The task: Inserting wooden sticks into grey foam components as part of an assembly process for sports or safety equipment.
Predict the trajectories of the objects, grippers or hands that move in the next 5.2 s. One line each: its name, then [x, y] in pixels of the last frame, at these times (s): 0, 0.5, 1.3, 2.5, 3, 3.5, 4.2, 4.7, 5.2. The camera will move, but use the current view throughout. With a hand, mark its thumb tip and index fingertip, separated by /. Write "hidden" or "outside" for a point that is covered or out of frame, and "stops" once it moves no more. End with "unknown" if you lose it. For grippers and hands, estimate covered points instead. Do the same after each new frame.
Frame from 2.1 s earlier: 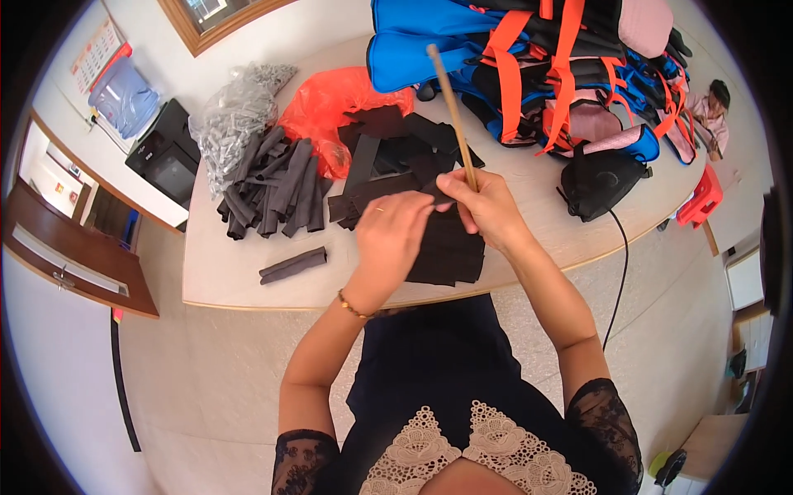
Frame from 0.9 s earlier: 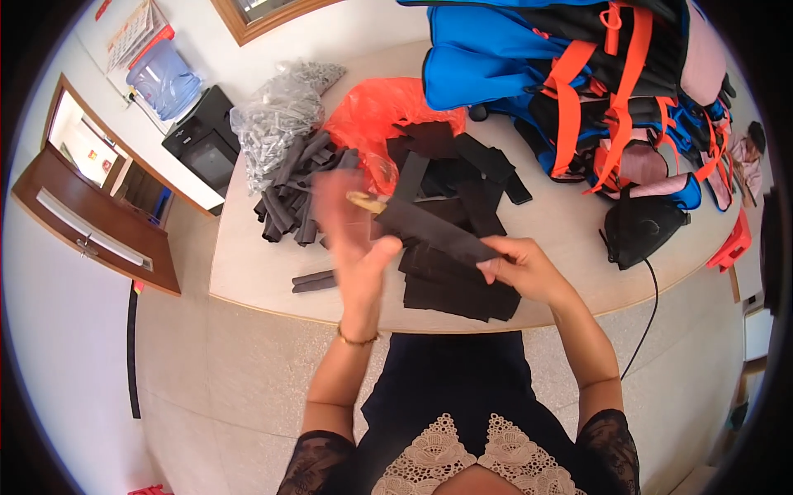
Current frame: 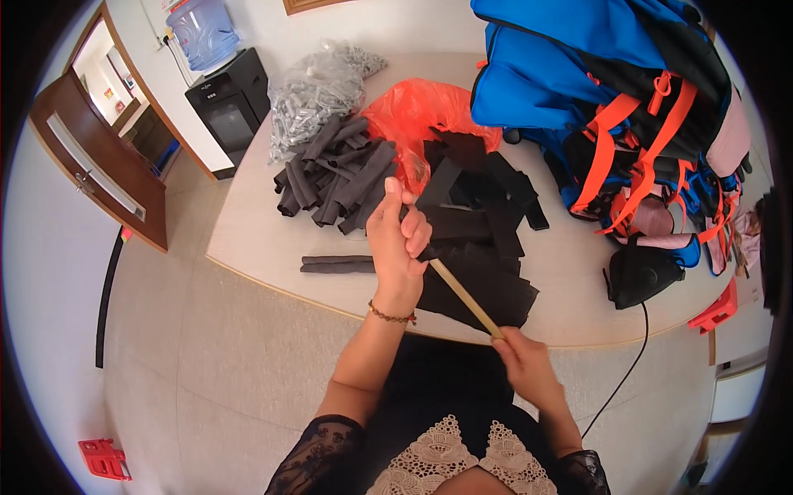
wooden stick: [456, 287] [465, 235] [544, 93] [509, 125] [513, 182] [513, 157] [456, 209] [441, 253] [461, 247]
grey fabric sleeve: [413, 235] [447, 242] [508, 217] [471, 252] [385, 173] hidden hidden hidden hidden
grey fabric sleeve: hidden hidden hidden hidden [453, 226] [457, 190] [452, 213] [416, 221] [426, 191]
left hand: [388, 183]/[413, 200] [388, 184]/[408, 197] [460, 241]/[466, 229] [471, 228]/[472, 220] [399, 165]/[385, 142] [461, 177]/[470, 180] [467, 206]/[468, 207] [395, 173]/[415, 179] [396, 159]/[434, 166]
right hand: [500, 340]/[502, 333] [471, 268]/[483, 253] [524, 150]/[518, 164] [492, 196]/[493, 190] [520, 231]/[530, 230] [525, 222]/[529, 217] [499, 246]/[498, 227] [464, 296]/[470, 283] [493, 305]/[489, 308]

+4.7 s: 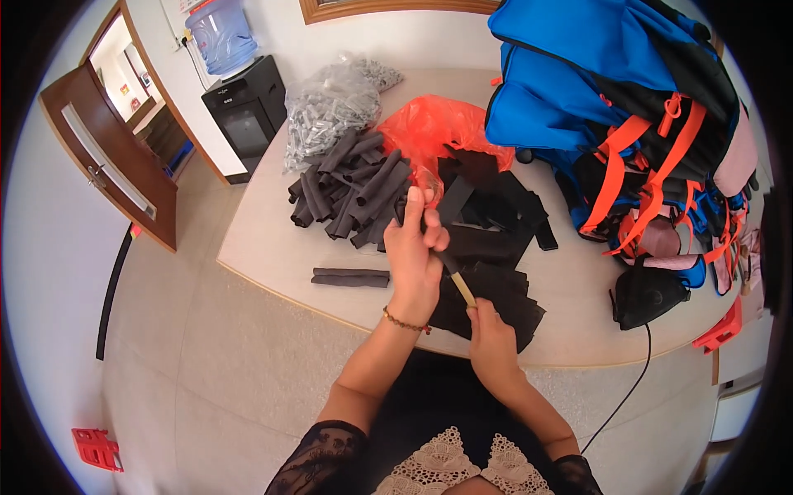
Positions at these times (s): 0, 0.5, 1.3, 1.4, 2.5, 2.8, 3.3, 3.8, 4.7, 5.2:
wooden stick: [451, 270] [471, 265] [436, 267] [424, 284] [475, 169] [470, 122] [512, 145] [549, 249] [540, 244] [498, 239]
grey fabric sleeve: [428, 238] [439, 209] [386, 217] [369, 225] [458, 256] [452, 204] hidden hidden hidden hidden
grey fabric sleeve: hidden hidden hidden hidden hidden hidden hidden [466, 240] [444, 240] [476, 260]
left hand: [409, 191]/[428, 197] [411, 178]/[448, 186] [358, 174]/[376, 189] [341, 169]/[357, 182] [456, 216]/[463, 218] [456, 246]/[461, 247] [498, 241]/[495, 228] [472, 225]/[473, 220] [458, 230]/[460, 223] [497, 264]/[501, 252]
right hand: [471, 313]/[478, 300] [499, 323]/[495, 326] [467, 307]/[479, 287] [464, 318]/[472, 297] [481, 246]/[494, 243] [467, 171]/[476, 180] [535, 186]/[526, 183] [596, 267]/[596, 257] [585, 264]/[585, 252] [532, 270]/[527, 255]

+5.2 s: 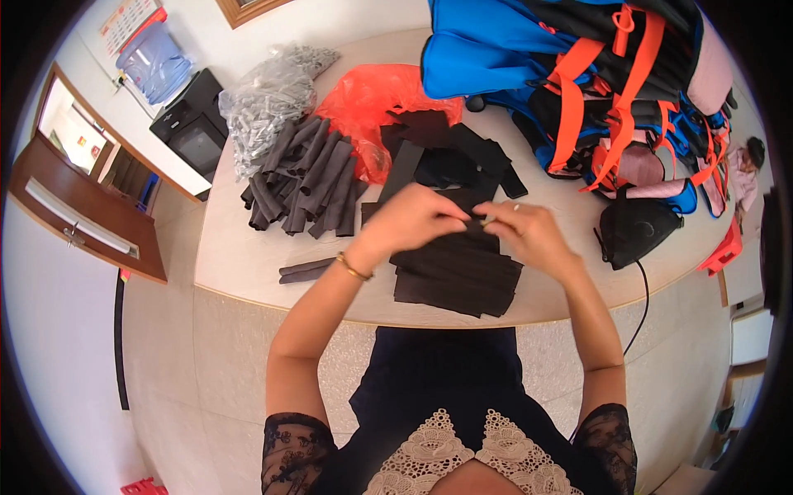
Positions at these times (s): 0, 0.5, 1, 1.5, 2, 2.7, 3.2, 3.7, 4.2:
wooden stick: [454, 198] [400, 204] [414, 259] [417, 247] [431, 217] [502, 110] [480, 62] [345, 87] [529, 179]
grey fabric sleeve: [434, 225] [394, 207] [362, 223] [367, 207] [365, 208] [436, 218] [421, 169] hidden hidden
left hand: [457, 226]/[459, 211] [401, 206]/[428, 196] [334, 191]/[362, 195] [336, 189]/[377, 181] [280, 192]/[304, 198] [416, 214]/[422, 206] [395, 245]/[404, 237] [388, 192]/[386, 184] [450, 195]/[450, 189]
right hand: [497, 224]/[488, 209] [452, 244]/[454, 228] [459, 306]/[463, 299] [458, 287]/[460, 286] [453, 279]/[466, 275] [451, 199]/[462, 194] [429, 139]/[438, 139] [365, 98]/[377, 99] [572, 194]/[569, 188]

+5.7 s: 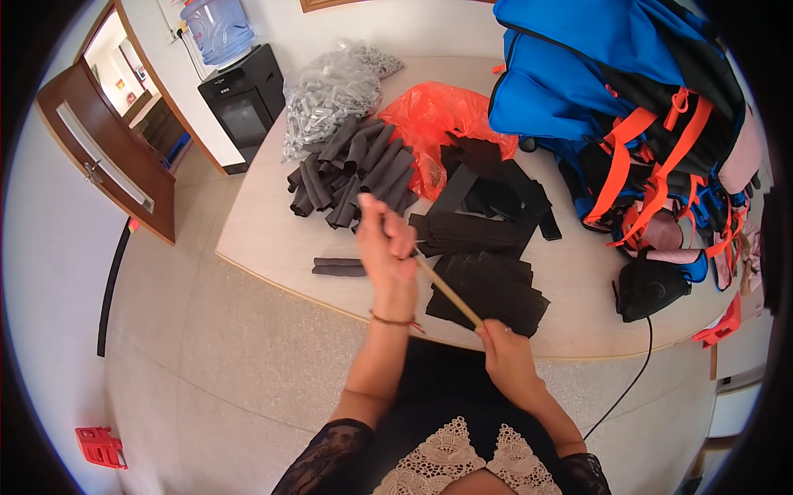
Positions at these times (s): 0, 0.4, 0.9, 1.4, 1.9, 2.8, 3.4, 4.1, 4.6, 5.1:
wooden stick: [440, 283] [540, 216] [573, 101] [538, 151] [492, 154] [575, 215] [502, 286] [452, 287] [507, 246] [573, 133]
grey fabric sleeve: [396, 233] [459, 253] [504, 227] [476, 257] [459, 250] [416, 173] stops
grey fabric sleeve: hidden hidden hidden hidden hidden [482, 290] [454, 283] [427, 255] [447, 270] [511, 233]
left hand: [361, 199]/[386, 210] [362, 193]/[391, 202] [486, 293]/[483, 311] [467, 243]/[468, 233] [440, 212]/[450, 209] [488, 320]/[496, 312] [469, 283]/[476, 272] [406, 229]/[430, 233] [358, 205]/[383, 211] [492, 291]/[491, 304]
right hand: [482, 334]/[487, 330] [473, 279]/[490, 259] [533, 167]/[527, 183] [486, 234]/[496, 230] [469, 235]/[481, 235] [603, 270]/[596, 265] [553, 303]/[550, 287] [484, 323]/[487, 315] [496, 313]/[503, 304] [537, 198]/[536, 214]

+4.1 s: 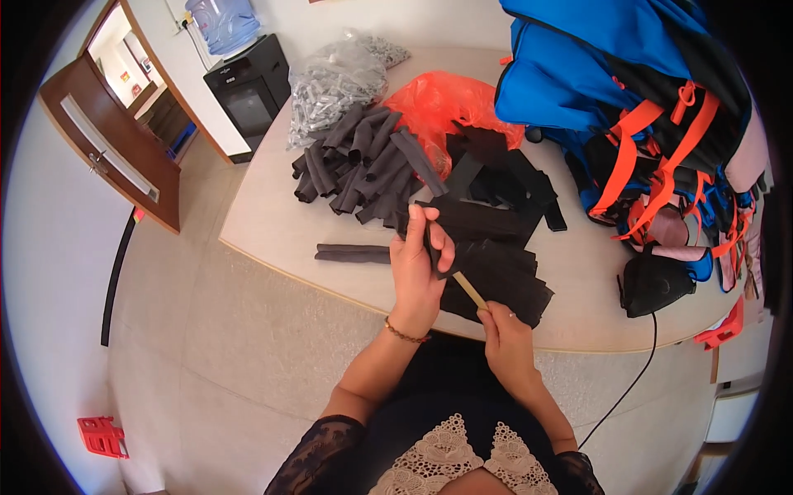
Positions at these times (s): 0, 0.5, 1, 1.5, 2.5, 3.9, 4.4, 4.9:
wooden stick: [455, 275] [511, 234] [578, 121] [527, 147] [473, 166] [521, 266] [527, 263] [476, 260]
grey fabric sleeve: [430, 241] [450, 256] [514, 221] [477, 257] [466, 263] [432, 190] stops
grey fabric sleeve: hidden hidden hidden hidden hidden [424, 242] [429, 239] [473, 258]
left hand: [409, 214]/[433, 220] [361, 190]/[386, 196] [495, 279]/[494, 292] [469, 229]/[470, 225] [438, 219]/[441, 212] [425, 237]/[427, 229] [426, 235]/[428, 227] [474, 258]/[480, 249]
right hand: [486, 312]/[489, 304] [498, 302]/[506, 293] [542, 185]/[540, 201] [497, 230]/[500, 233] [479, 237]/[485, 239] [577, 293]/[576, 279] [580, 290]/[580, 276] [529, 285]/[527, 262]

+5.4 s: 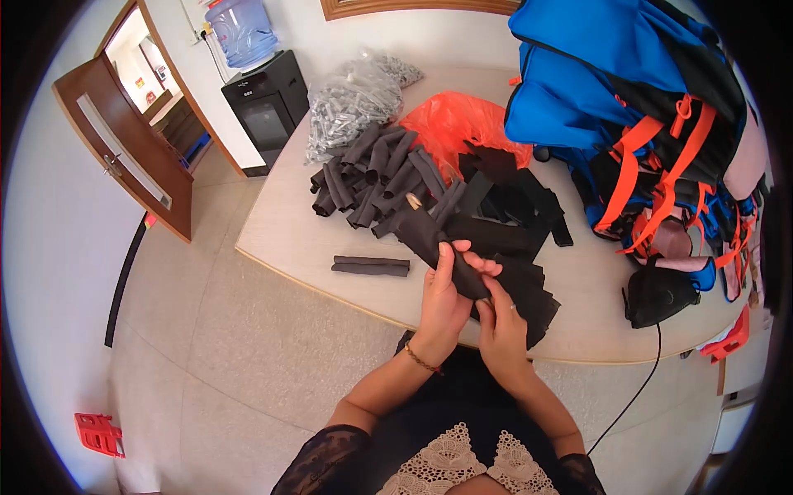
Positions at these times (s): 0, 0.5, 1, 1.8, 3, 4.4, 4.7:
wooden stick: [449, 251] [442, 301] [582, 267] [529, 179] [432, 132] [461, 253] [464, 292]
grey fabric sleeve: [442, 254] [410, 259] [423, 264] [518, 272] [445, 210] [398, 234] [398, 234]
grey fabric sleeve: hidden hidden hidden hidden hidden [458, 259] [436, 258]
left hand: [440, 248]/[466, 246] [381, 226]/[406, 238] [342, 200]/[367, 209] [467, 281]/[470, 289] [425, 214]/[418, 199] [462, 247]/[490, 247] [428, 234]/[449, 239]
right hand: [481, 305]/[487, 281] [488, 352]/[487, 342] [514, 333]/[517, 316] [537, 214]/[539, 231] [472, 173]/[468, 168] [498, 303]/[499, 281] [488, 336]/[489, 333]

